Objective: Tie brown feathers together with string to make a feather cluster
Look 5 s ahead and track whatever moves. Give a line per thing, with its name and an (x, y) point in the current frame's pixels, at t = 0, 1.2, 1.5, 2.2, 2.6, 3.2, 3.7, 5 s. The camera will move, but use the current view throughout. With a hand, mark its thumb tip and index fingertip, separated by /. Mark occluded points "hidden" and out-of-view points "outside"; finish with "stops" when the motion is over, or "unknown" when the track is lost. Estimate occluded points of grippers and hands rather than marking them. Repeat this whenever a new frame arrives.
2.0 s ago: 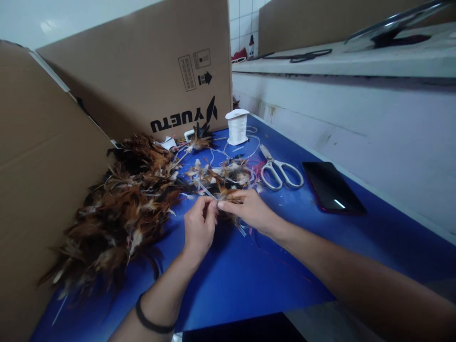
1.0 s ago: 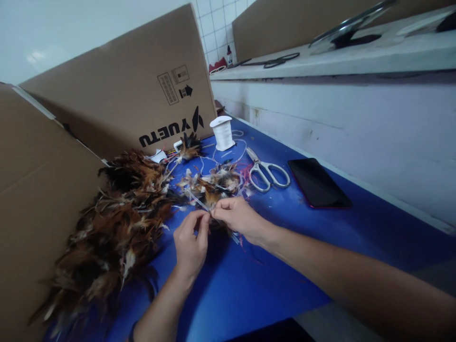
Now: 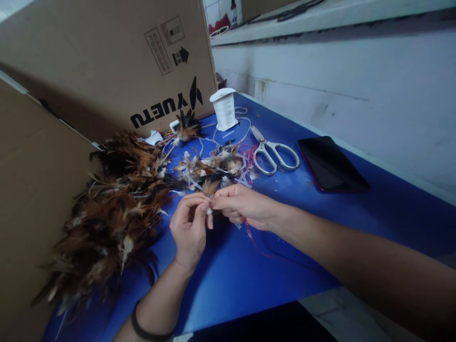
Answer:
small brown feather cluster: (211, 198) (220, 207) (225, 211) (226, 213) (221, 214) (220, 213) (218, 210) (225, 209)
left hand: (204, 204)/(207, 206) (219, 206)/(211, 206) (225, 209)/(219, 210) (222, 210)/(219, 212) (221, 209)/(217, 211) (218, 206)/(214, 209) (218, 207)/(211, 209) (217, 209)/(210, 207)
right hand: (210, 204)/(223, 208) (230, 203)/(235, 208) (229, 205)/(235, 210) (235, 199)/(227, 207) (229, 208)/(222, 210) (226, 206)/(223, 212) (222, 207)/(221, 214) (229, 199)/(219, 202)

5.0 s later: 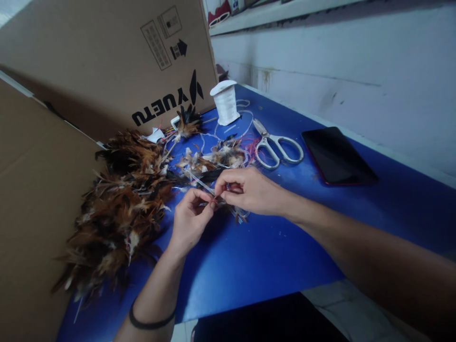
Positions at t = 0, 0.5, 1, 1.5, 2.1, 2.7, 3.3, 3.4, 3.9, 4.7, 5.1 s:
small brown feather cluster: (225, 204) (226, 207) (226, 209) (226, 208) (227, 211) (226, 210) (222, 212) (221, 213) (220, 215) (215, 212) (223, 214)
left hand: (217, 204)/(210, 203) (216, 203)/(209, 201) (215, 203)/(207, 200) (215, 201)/(204, 199) (217, 201)/(206, 200) (214, 201)/(203, 201) (210, 200)/(202, 200) (208, 199)/(200, 200) (206, 199)/(199, 199) (209, 199)/(207, 190) (221, 203)/(223, 194)
right hand: (228, 194)/(218, 198) (225, 199)/(219, 204) (219, 202)/(219, 206) (218, 204)/(216, 204) (218, 203)/(220, 206) (217, 203)/(220, 205) (223, 207)/(223, 210) (224, 207)/(224, 211) (225, 209)/(225, 214) (220, 188)/(218, 186) (221, 182)/(220, 180)

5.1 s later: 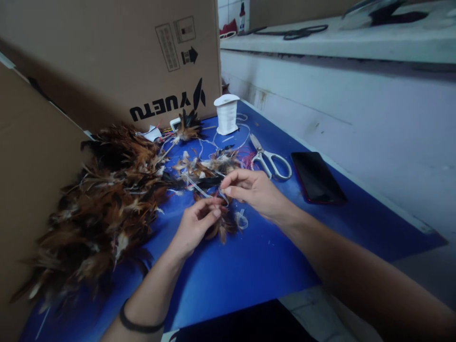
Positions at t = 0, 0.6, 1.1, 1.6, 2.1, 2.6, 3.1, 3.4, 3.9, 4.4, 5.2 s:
white-handled scissors: (266, 159) (260, 155) (265, 158) (276, 154) (257, 250) (246, 252) (244, 246) (246, 245) (246, 245) (299, 248) (318, 240)
small brown feather cluster: (223, 221) (207, 218) (203, 215) (201, 212) (198, 208) (200, 207) (204, 211) (205, 213) (204, 214) (198, 209) (201, 199)
left hand: (221, 211)/(221, 201) (205, 202)/(203, 198) (201, 200)/(200, 196) (199, 199)/(199, 194) (195, 197)/(192, 187) (196, 202)/(194, 195) (200, 204)/(201, 199) (202, 204)/(203, 202) (202, 204)/(200, 200) (193, 196)/(191, 196) (189, 195)/(188, 194)
right hand: (225, 191)/(224, 189) (269, 164)/(268, 159) (274, 164)/(277, 155) (270, 162)/(265, 153) (244, 268)/(238, 242) (239, 267)/(227, 237) (242, 253)/(227, 241) (240, 249)/(231, 247) (239, 245)/(233, 248) (294, 262)/(287, 237) (320, 249)/(311, 230)

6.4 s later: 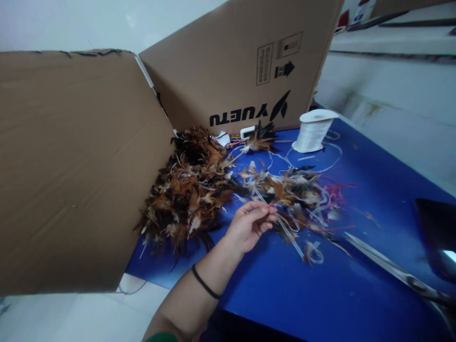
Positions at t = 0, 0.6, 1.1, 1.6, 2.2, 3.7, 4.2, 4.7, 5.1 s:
small brown feather cluster: (274, 214) (185, 183) hidden hidden hidden hidden hidden hidden hidden
bunch of red strings: (333, 197) (333, 197) (333, 197) (333, 197) (333, 197) (348, 226) (347, 166) (343, 170) (343, 170)
left hand: (270, 209)/(266, 208) (184, 195)/(183, 190) (227, 202)/(222, 199) (263, 208)/(265, 201) (269, 214)/(275, 211) (296, 245)/(315, 241) (304, 260)/(314, 242) (302, 253)/(309, 240) (297, 245)/(305, 232)

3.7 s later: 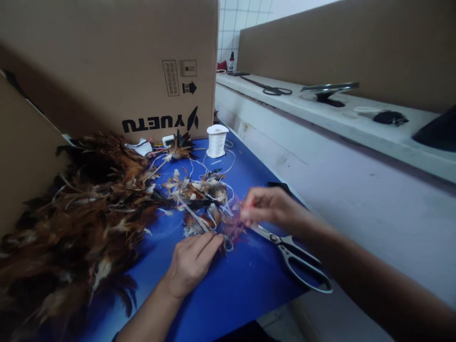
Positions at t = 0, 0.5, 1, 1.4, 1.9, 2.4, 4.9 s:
bunch of red strings: (238, 219) (237, 168) stops
length of white string: hidden hidden hidden hidden (218, 192) (205, 187) hidden
left hand: (212, 248)/(223, 238) (221, 255)/(225, 236) (219, 250)/(222, 236) (215, 244)/(219, 230) (188, 228)/(199, 224) (203, 231)/(207, 221) (194, 228)/(199, 228)
right hand: (240, 215)/(249, 214) (241, 166)/(240, 157) (211, 188)/(220, 191) (213, 175)/(216, 179) (212, 198)/(209, 200) (197, 193)/(200, 196) unknown

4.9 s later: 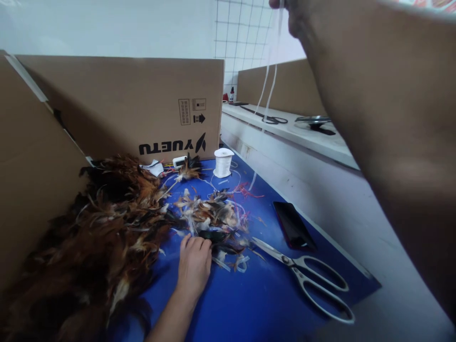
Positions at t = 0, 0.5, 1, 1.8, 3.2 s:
left hand: (208, 248)/(213, 248) (213, 247)/(213, 240) (219, 256)/(224, 254) (250, 301)/(252, 302) (224, 259)/(231, 254)

